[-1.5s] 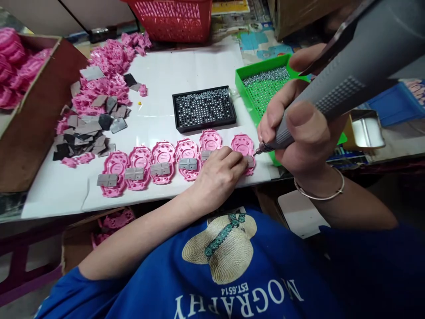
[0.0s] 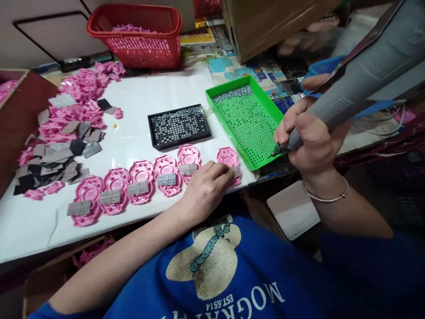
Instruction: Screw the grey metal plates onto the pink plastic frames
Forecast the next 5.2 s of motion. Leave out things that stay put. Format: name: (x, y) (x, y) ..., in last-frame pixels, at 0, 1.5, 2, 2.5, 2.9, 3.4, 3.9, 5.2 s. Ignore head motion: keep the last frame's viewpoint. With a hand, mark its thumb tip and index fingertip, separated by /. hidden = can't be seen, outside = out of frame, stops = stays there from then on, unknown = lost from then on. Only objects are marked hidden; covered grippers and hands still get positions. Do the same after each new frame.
grey electric screwdriver: (362, 80) (283, 128) (286, 128) (286, 126) (285, 130) (294, 116) (356, 93) (291, 134)
left hand: (230, 178)/(233, 175) (224, 176)/(227, 150) (227, 176)/(228, 157) (226, 177)/(227, 152) (226, 176)/(226, 152) (226, 176)/(228, 152) (229, 179)/(235, 153) (229, 182)/(227, 150)
right hand: (291, 121)/(309, 83) (240, 154)/(246, 116) (231, 163)/(237, 139) (237, 157)/(243, 118) (233, 163)/(240, 123) (237, 163)/(239, 133) (296, 117)/(312, 85) (241, 161)/(246, 124)

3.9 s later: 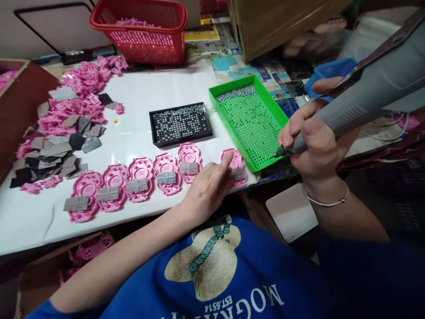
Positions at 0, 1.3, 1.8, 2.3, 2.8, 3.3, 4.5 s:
grey electric screwdriver: (369, 96) (301, 136) (294, 137) (305, 124) (374, 60) (369, 69) (284, 111)
left hand: (230, 179)/(237, 153) (229, 182)/(229, 150) (231, 182)/(233, 161) (231, 181)/(231, 154) (229, 182)/(231, 150) (230, 183)/(232, 150) (229, 182)/(218, 142)
right hand: (303, 119)/(322, 87) (245, 163)/(252, 124) (236, 173)/(241, 133) (226, 174)/(233, 145) (287, 110)/(303, 79) (280, 117)/(293, 94) (222, 155)/(232, 117)

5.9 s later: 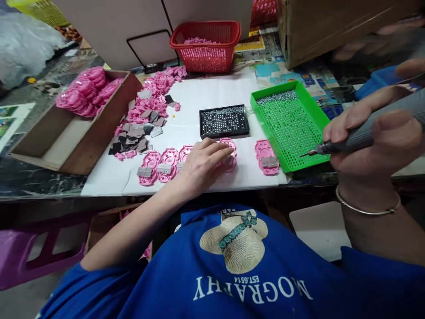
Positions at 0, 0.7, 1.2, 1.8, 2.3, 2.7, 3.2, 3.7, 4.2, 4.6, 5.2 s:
grey electric screwdriver: hidden (377, 118) (399, 103) outside (413, 92) (378, 112) (368, 116) (356, 122) (319, 111) (312, 112) (320, 102)
pink plastic frame with grey plate: (227, 155) (243, 166) (243, 165) (248, 164) stops
left hand: (233, 163)/(237, 152) (243, 176)/(245, 171) (236, 180)/(244, 175) (240, 174)/(252, 173) (240, 173)/(252, 173) (237, 174)/(251, 173) (239, 172)/(248, 171) (239, 174)/(248, 172) stops

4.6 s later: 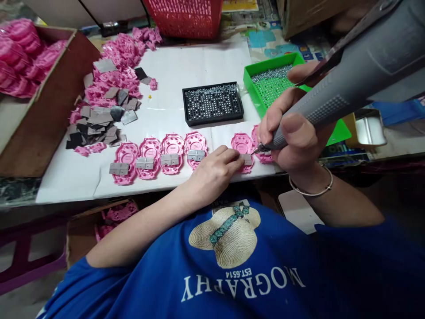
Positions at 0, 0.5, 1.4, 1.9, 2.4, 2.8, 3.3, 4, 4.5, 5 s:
grey electric screwdriver: (349, 80) (360, 64) outside outside (376, 77) (391, 82) outside outside outside hidden
left hand: (237, 164)/(242, 163) (237, 164)/(242, 164) (239, 161)/(247, 161) (242, 163)/(247, 162) (239, 160)/(248, 140) (238, 160)/(250, 136) (239, 160)/(250, 142) (239, 160)/(249, 142) (238, 160)/(249, 139) (238, 160)/(244, 124)
right hand: (281, 120)/(295, 77) (269, 126)/(281, 90) (355, 94)/(381, 62) (395, 65)/outside (281, 134)/(293, 83) (303, 118)/(323, 67) (362, 90)/(390, 54) (353, 92)/(375, 67) (373, 80)/(411, 38) (285, 130)/(305, 79)

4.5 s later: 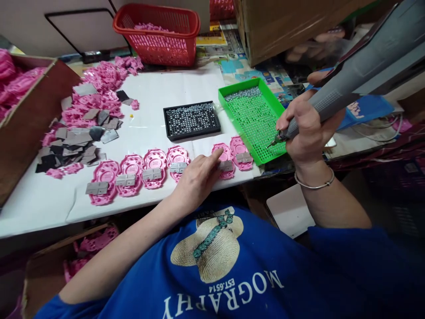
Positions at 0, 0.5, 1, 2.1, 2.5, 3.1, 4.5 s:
grey electric screwdriver: (355, 75) (285, 108) (276, 105) (356, 67) (353, 68) (354, 67) (271, 105)
left hand: (218, 170)/(225, 150) (219, 170)/(219, 138) (219, 169)/(220, 140) (218, 170)/(222, 141) (218, 170)/(221, 141) (218, 170)/(220, 140) (220, 168)/(218, 139)
right hand: (298, 103)/(314, 77) (235, 143)/(244, 107) (227, 150)/(233, 118) (286, 107)/(300, 84) (287, 109)/(299, 84) (283, 110)/(299, 86) (211, 155)/(219, 129)

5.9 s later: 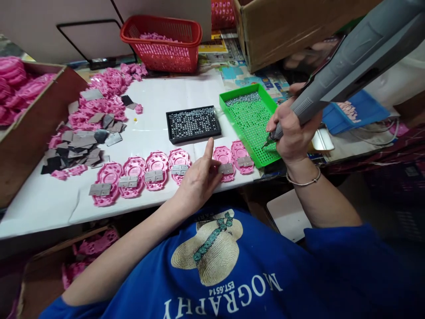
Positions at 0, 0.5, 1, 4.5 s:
grey electric screwdriver: (345, 69) (292, 105) (242, 93) (308, 109)
pink plastic frame with grey plate: (224, 164) (224, 165) (223, 165) (236, 152)
pink plastic frame with grey plate: (179, 167) (179, 167) (179, 167) (203, 164)
left hand: (219, 174)/(215, 137) (218, 174)/(207, 134) (218, 173)/(205, 133) (199, 173)/(207, 168)
right hand: (279, 109)/(292, 90) (266, 108)/(272, 72) (205, 139)/(213, 107) (291, 109)/(308, 74)

